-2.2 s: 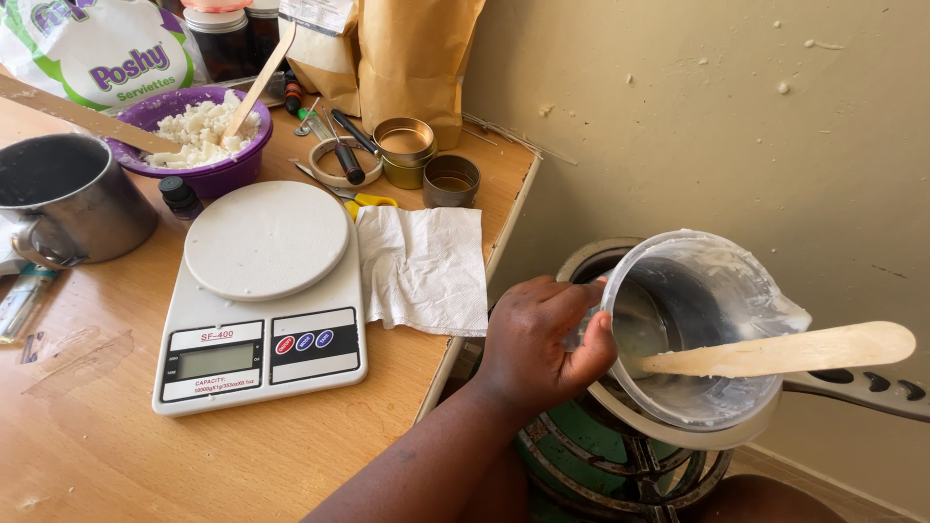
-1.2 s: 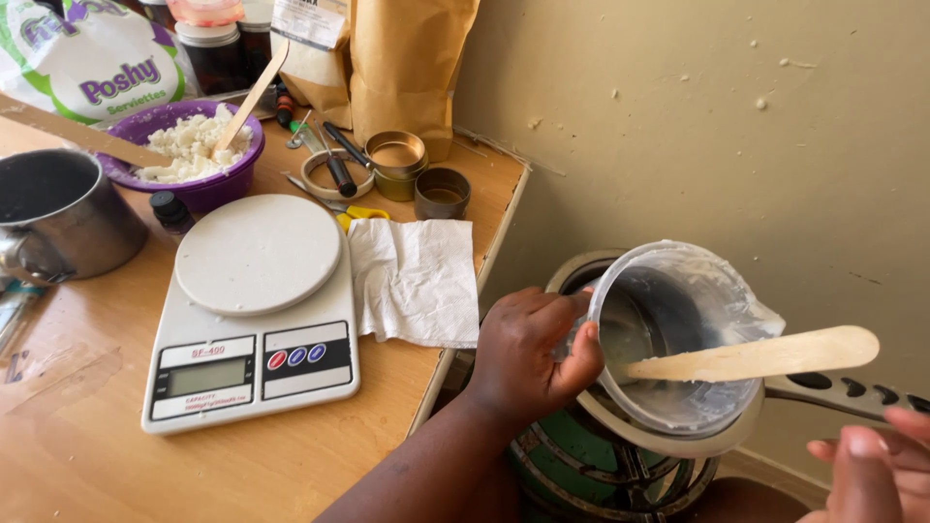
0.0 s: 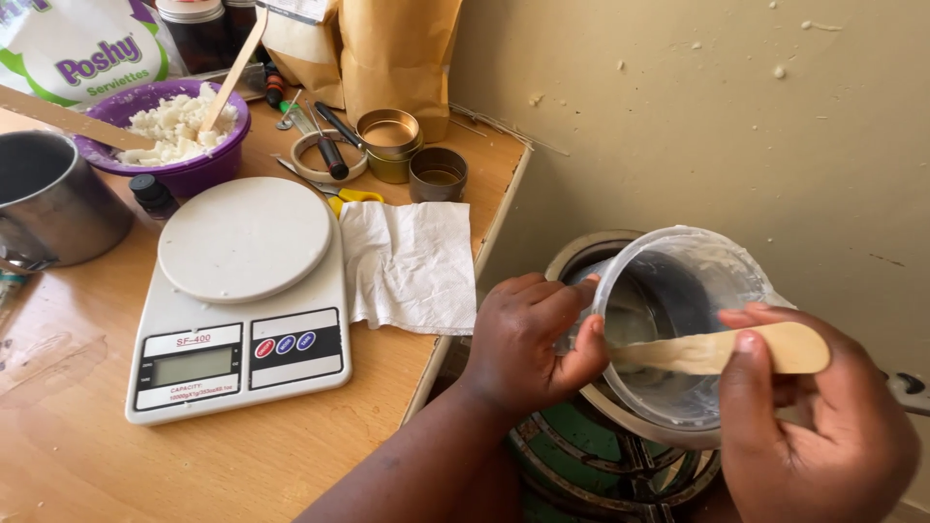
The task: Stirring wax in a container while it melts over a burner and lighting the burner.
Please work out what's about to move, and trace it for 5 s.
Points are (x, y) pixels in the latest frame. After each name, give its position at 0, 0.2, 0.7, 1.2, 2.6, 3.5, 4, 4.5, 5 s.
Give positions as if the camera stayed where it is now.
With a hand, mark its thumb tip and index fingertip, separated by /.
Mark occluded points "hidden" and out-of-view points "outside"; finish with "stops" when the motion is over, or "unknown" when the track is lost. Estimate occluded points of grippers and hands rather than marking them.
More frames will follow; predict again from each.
wooden stirring stick: (718, 352) (735, 335) (740, 316) (718, 314) (701, 337) (729, 330) (713, 318) (711, 322) (720, 320)
right hand: (753, 344)/(765, 320) (748, 348)/(776, 321) (759, 319)/(776, 283) (734, 308)/(745, 270) (706, 354)/(716, 323) (735, 357)/(744, 330) (721, 347)/(724, 318) (710, 351)/(709, 326) (725, 341)/(733, 316)

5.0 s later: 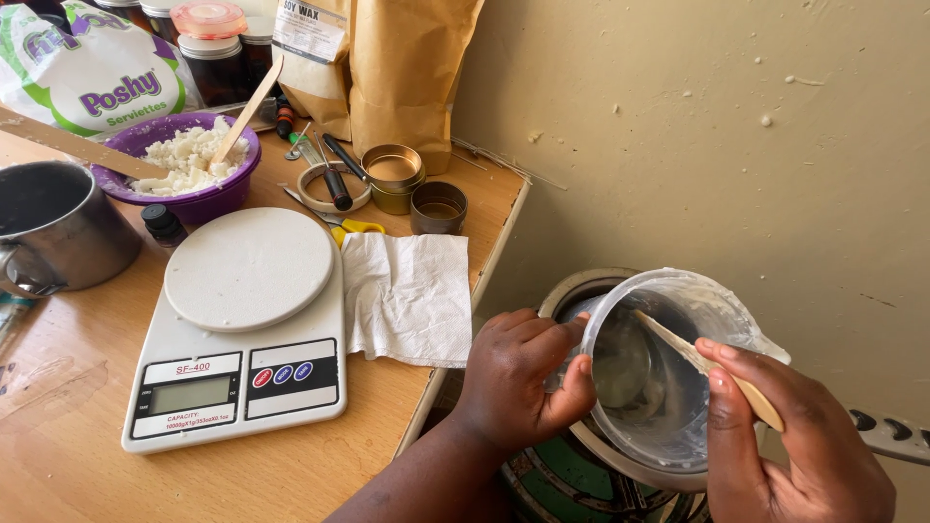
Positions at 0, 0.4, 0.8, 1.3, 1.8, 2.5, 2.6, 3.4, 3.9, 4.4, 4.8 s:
clear plastic measuring jug: (673, 370) (673, 371) (675, 371) (674, 371) (675, 373) (656, 341) stops
wooden stirring stick: (708, 368) (721, 375) (698, 393) (720, 381) (713, 371) (752, 366) (748, 361) (737, 361) stops
left hand: (583, 365)/(588, 331) (585, 362)/(589, 329) (583, 366)/(589, 332) (584, 365)/(588, 331) (586, 368)/(590, 336) (569, 335)/(561, 349) (567, 334)/(555, 356) (567, 333)/(564, 348) (565, 335)/(569, 339) stops
right hand: (715, 386)/(721, 363) (737, 381)/(744, 353) (723, 394)/(728, 364) (732, 388)/(736, 364) (721, 394)/(727, 372) (751, 367)/(756, 323) (740, 366)/(746, 321) (728, 369)/(731, 325) stops

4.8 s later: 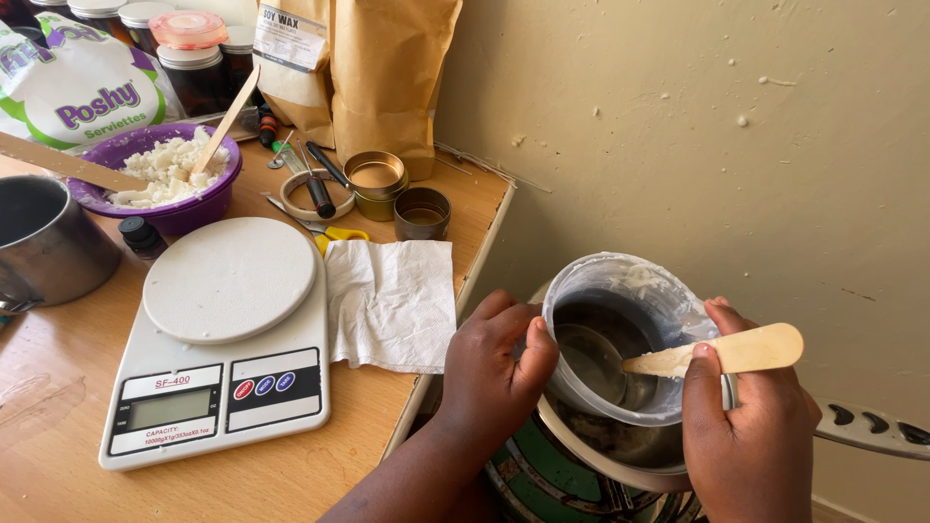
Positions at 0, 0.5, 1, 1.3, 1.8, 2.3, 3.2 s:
left hand: (543, 331)/(553, 332) (542, 330)/(552, 332) (542, 331)/(552, 331) (543, 331)/(551, 333) (539, 329)/(547, 341) (540, 328)/(546, 350) (542, 328)/(549, 338)
right hand: (703, 361)/(712, 318) (705, 361)/(712, 320) (704, 360)/(714, 321) (704, 360)/(716, 321) (705, 367)/(713, 328) (705, 371)/(714, 338) (698, 363)/(707, 326)

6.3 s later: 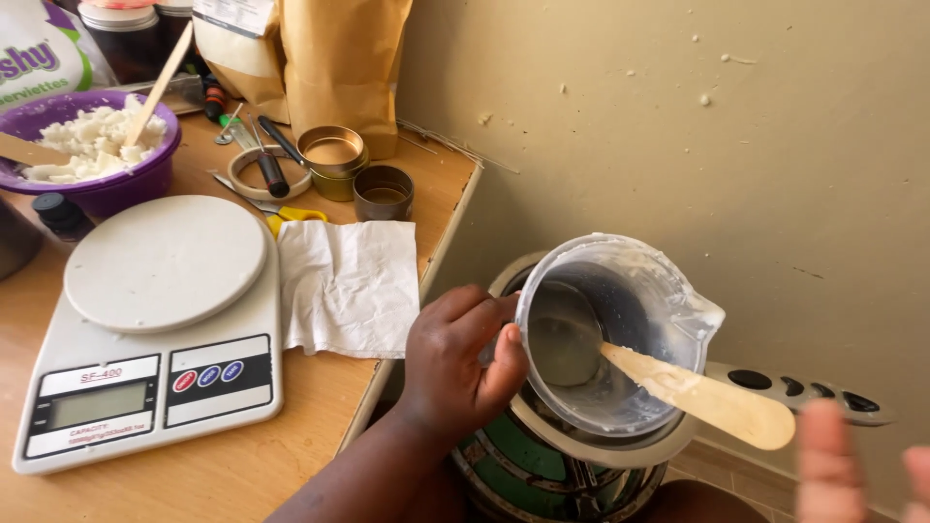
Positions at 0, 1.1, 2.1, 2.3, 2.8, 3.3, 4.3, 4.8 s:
clear plastic measuring jug: (610, 336) (611, 351) (616, 355) stops
wooden stirring stick: (697, 395) (642, 366) (681, 363) (635, 392) (691, 376) (647, 371) (674, 366) (630, 402)
left hand: (515, 335)/(525, 311) (522, 348)/(528, 316) stops
right hand: (911, 442)/(845, 408) (666, 381)/(699, 323) (684, 385)/(676, 359) (664, 398)/(659, 364) (701, 387)/(700, 365) (664, 402)/(651, 373) (679, 393)/(673, 362) (648, 415)/(638, 379)

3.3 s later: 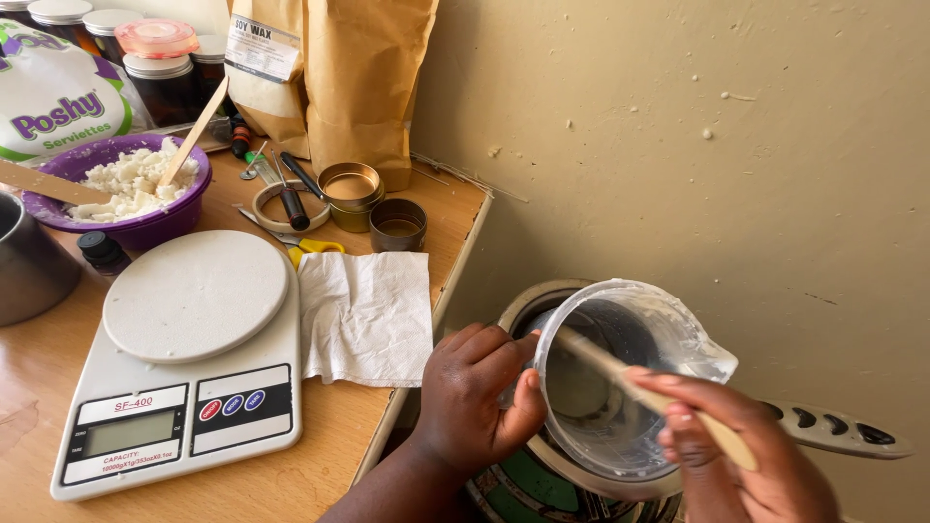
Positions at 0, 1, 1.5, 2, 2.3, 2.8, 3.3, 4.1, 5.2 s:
clear plastic measuring jug: (625, 379) (627, 380) (626, 381) (628, 382) (629, 383) (630, 382) (630, 382) (632, 383) (626, 357)
wooden stirring stick: (657, 395) (683, 391) (641, 426) (700, 414) (682, 425) (685, 393) (650, 430) (764, 415) (755, 493)
left hand: (538, 378)/(543, 343) (538, 378)/(544, 343) (536, 377)/(543, 343) (537, 379)/(544, 345) (537, 379)/(546, 345) (536, 379)/(545, 345) (537, 379)/(545, 346) (536, 381)/(546, 348) (521, 348)/(529, 357)
right hand: (675, 425)/(662, 396) (689, 416)/(683, 385) (660, 438)/(649, 402) (699, 412)/(696, 395) (688, 417)/(691, 394) (685, 414)/(679, 391) (661, 431)/(651, 403) (862, 455)/(875, 414) (907, 409)/outside

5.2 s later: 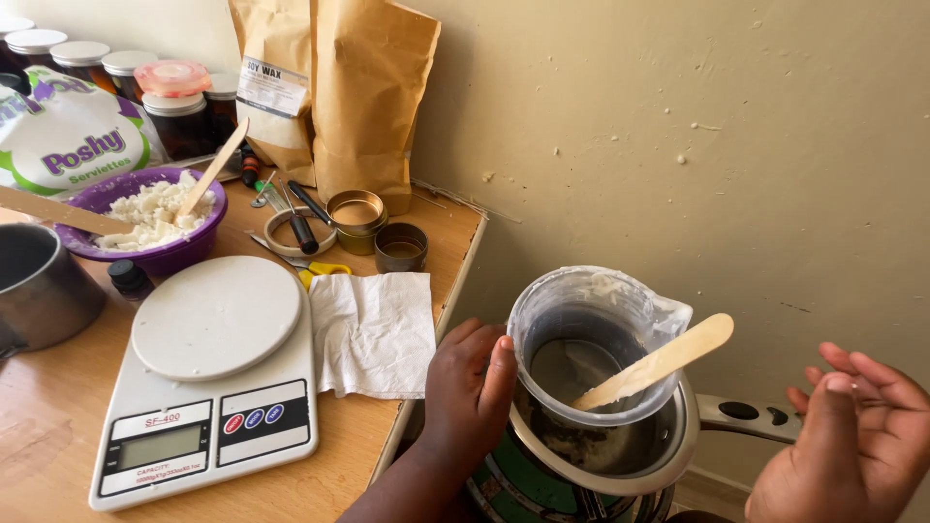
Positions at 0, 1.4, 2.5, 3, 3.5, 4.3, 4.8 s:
clear plastic measuring jug: (593, 346) (635, 414) (622, 424) stops
white paper napkin: (372, 334) (363, 324) (358, 304) (362, 324) (400, 313) (376, 324) (418, 339)
left hand: (509, 345)/(518, 354) (551, 392)/(528, 342) (328, 316)/(367, 329) (376, 355)/(349, 318) (383, 335)/(427, 350) (379, 314)/(408, 338) (404, 330)/(418, 354)
right hand: (838, 390)/(864, 371) (403, 303)/(393, 271) (327, 392)/(344, 319) (312, 401)/(303, 333) (430, 344)/(426, 297) (437, 349)/(361, 426) (365, 421)/(396, 490)

